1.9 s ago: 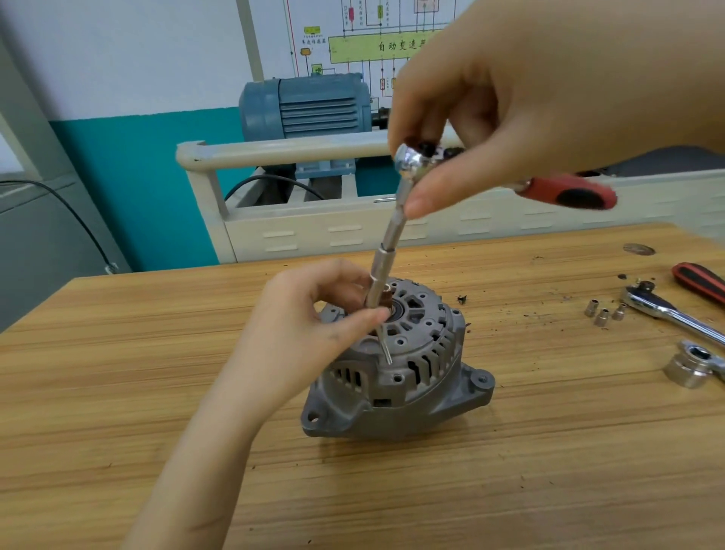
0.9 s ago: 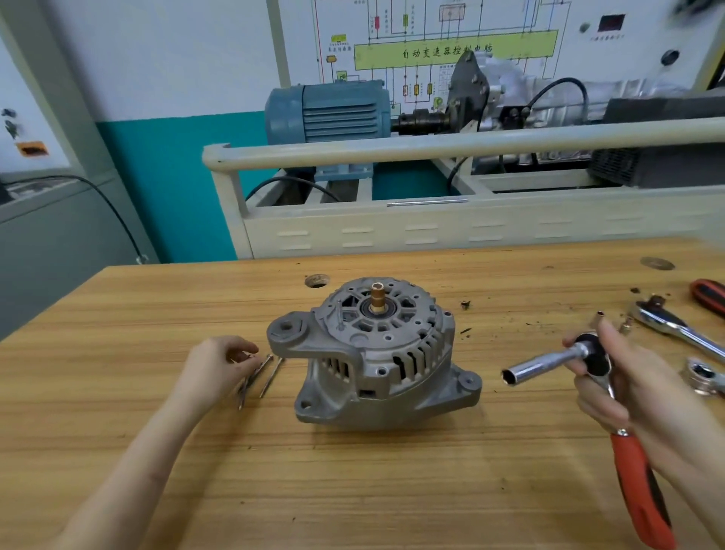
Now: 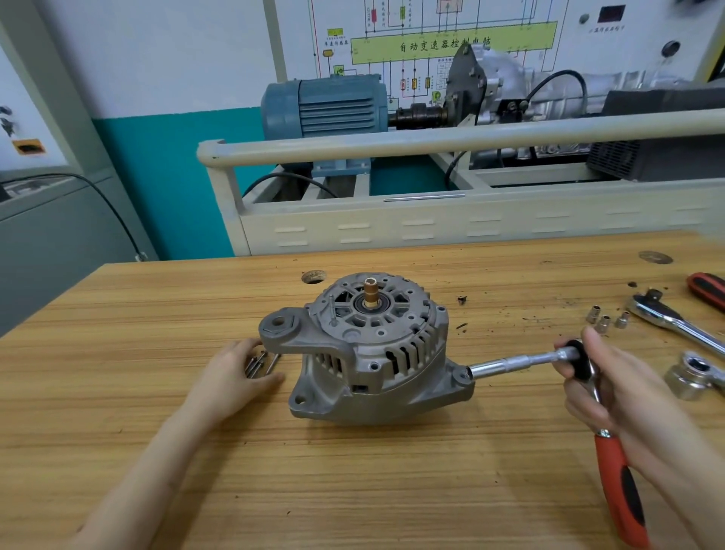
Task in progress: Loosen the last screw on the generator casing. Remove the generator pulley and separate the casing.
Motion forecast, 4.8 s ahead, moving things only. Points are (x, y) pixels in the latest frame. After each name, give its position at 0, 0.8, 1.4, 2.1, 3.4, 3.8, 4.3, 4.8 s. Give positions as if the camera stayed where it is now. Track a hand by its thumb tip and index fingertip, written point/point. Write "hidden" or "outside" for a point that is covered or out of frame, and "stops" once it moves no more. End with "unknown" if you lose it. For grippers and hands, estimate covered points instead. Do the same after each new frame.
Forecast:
gray generator (alternator): (372, 349) (372, 349) (371, 354) (390, 396) (382, 402) (389, 380) (392, 317) (391, 320)
small red-handled ratchet with extension: (598, 411) (662, 361) (641, 392) stops
left hand: (284, 375)/(267, 339) (331, 340)/(319, 293) (339, 359)/(338, 333) (358, 406)/(353, 387) (389, 424)/(358, 366) (388, 398)/(355, 325) (373, 295)/(363, 278) (357, 300)/(342, 272)
right hand: (580, 334)/(548, 354) (632, 313)/(614, 310) (502, 362)/(496, 317) (416, 461)/(474, 315) (327, 357)/(341, 351) (395, 319)/(378, 276) (392, 262)/(379, 256) (404, 284)/(402, 244)

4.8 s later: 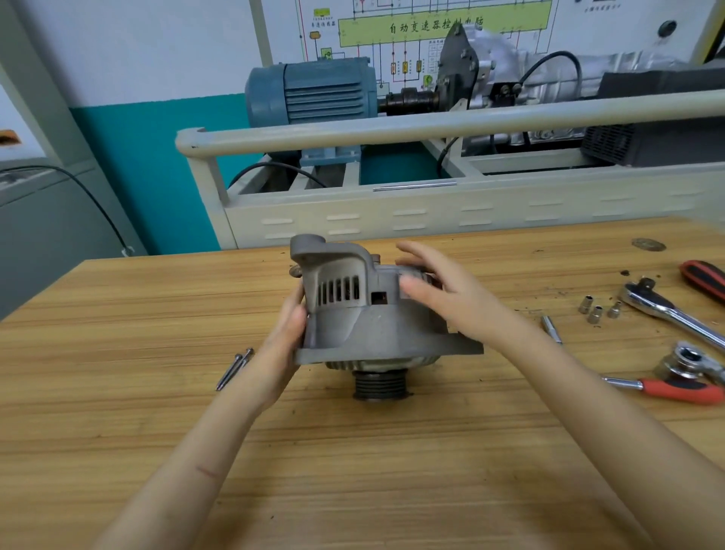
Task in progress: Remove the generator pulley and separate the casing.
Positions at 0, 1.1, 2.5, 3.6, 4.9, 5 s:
gray generator (alternator): (376, 318) (410, 289) (438, 292) (441, 284) stops
large red-handled ratchet: (697, 328) (697, 328) (697, 328) (662, 302) outside outside
chrome socket extension adapter: (710, 367) (710, 367) (696, 353) (531, 405) (550, 376) (546, 374)
left hand: (339, 298)/(326, 267) (413, 250)/(420, 250) (427, 294)/(404, 243) (556, 348)/(581, 373) (606, 382)/(579, 393) (598, 377)/(569, 397)
right hand: (389, 279)/(388, 237) (444, 289)/(442, 254) (695, 354)/(695, 346) (648, 307)/(670, 295) (679, 273)/(678, 349) (652, 299)/(674, 378)

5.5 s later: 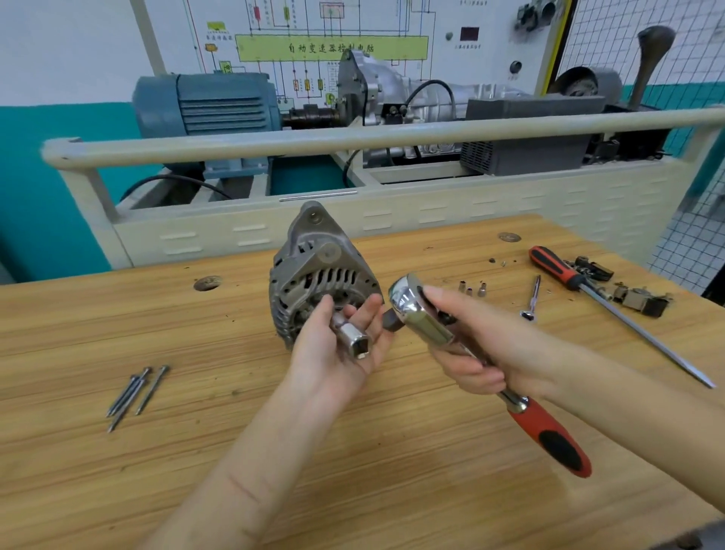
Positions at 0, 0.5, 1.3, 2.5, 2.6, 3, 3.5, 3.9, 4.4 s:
large red-handled ratchet: (498, 386) (452, 401) (471, 407) (593, 351) (585, 352) (568, 337) (503, 382) (509, 401) (571, 390)
chrome socket extension adapter: (349, 335) (344, 307) (333, 326) (408, 351) (406, 347) (399, 340) (383, 378) (374, 388) (446, 364)
large chrome socket: (524, 326) (524, 326) (524, 326) (525, 331) (525, 327) (504, 316) (445, 402) stops
left hand: (333, 288)/(358, 299) (306, 275)/(338, 285) (305, 273)/(348, 301) (415, 297)/(434, 328) (412, 306)/(433, 326) (401, 314)/(413, 316) (385, 346)/(393, 353) (389, 366)/(398, 361) (456, 365)/(459, 355)
right hand: (422, 287)/(459, 368) (400, 296)/(375, 343) (418, 290)/(437, 370) (504, 319)/(523, 306) (497, 327)/(518, 312) (485, 306)/(499, 289) (422, 395)/(432, 361) (421, 411)/(445, 381) (478, 351)/(485, 330)

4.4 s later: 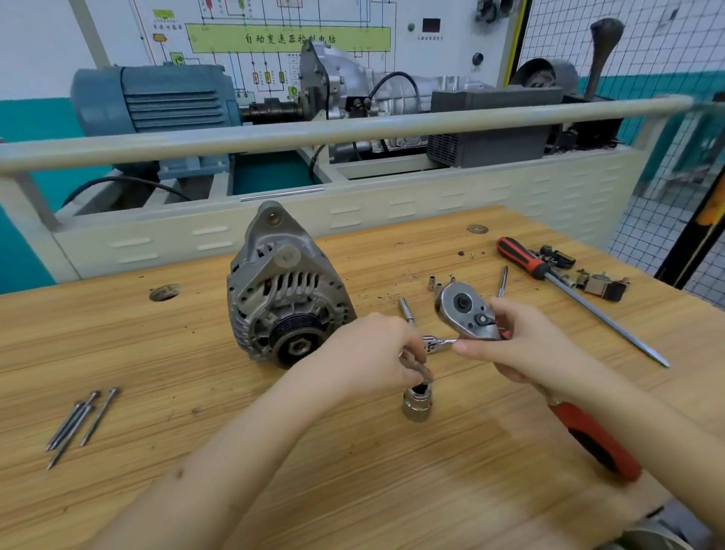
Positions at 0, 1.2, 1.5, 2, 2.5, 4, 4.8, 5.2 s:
large red-handled ratchet: (538, 386) (563, 376) (564, 356) (587, 355) (544, 317) (523, 329) (522, 351) (493, 426)
chrome socket extension adapter: (416, 365) (433, 353) (431, 354) (441, 358) (422, 347) (399, 378) (393, 403) (389, 419)
large chrome socket: (417, 404) (418, 405) (416, 407) (412, 404) (407, 400) (400, 397) (393, 404) (362, 420)
left hand: (426, 365)/(428, 355) (449, 368)/(429, 370) (451, 364)/(432, 360) (453, 359)/(441, 351) (441, 357)/(418, 362) (428, 417)/(416, 398) (446, 306)/(452, 315) (331, 400)/(331, 427)
right hand: (447, 350)/(453, 327) (463, 300)/(485, 344) (453, 307)/(468, 350) (451, 311)/(493, 357) (422, 301)/(442, 324) (373, 350)/(399, 338) unknown

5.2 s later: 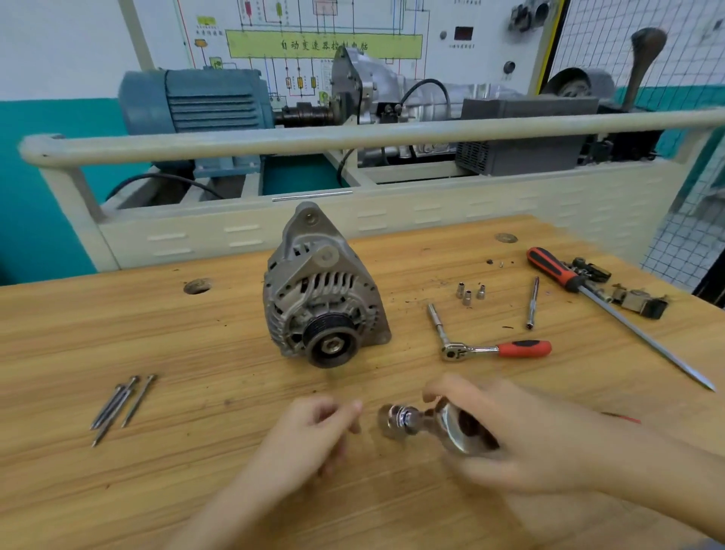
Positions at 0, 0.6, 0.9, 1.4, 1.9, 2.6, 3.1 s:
large red-handled ratchet: (532, 437) (474, 414) (477, 399) (449, 416) (474, 350) (445, 344) (446, 314)
chrome socket extension adapter: (424, 422) (339, 396) (343, 392) (358, 399) (365, 384) (322, 388) (345, 381)
large chrome socket: (395, 421) (334, 372) (337, 368) (341, 367) (340, 357) (312, 361) (331, 359)
left hand: (362, 399)/(361, 426) (355, 345)/(357, 360) (356, 336)/(351, 351) (362, 349)/(349, 354) (360, 351)/(365, 353) (325, 324)/(350, 348) (340, 312)/(352, 333)
right hand: (440, 450)/(420, 404) (377, 487)/(327, 427) (377, 456)/(328, 410) (425, 456)/(432, 407) (440, 327)/(425, 348) (404, 323)/(381, 355) (401, 305)/(389, 336)

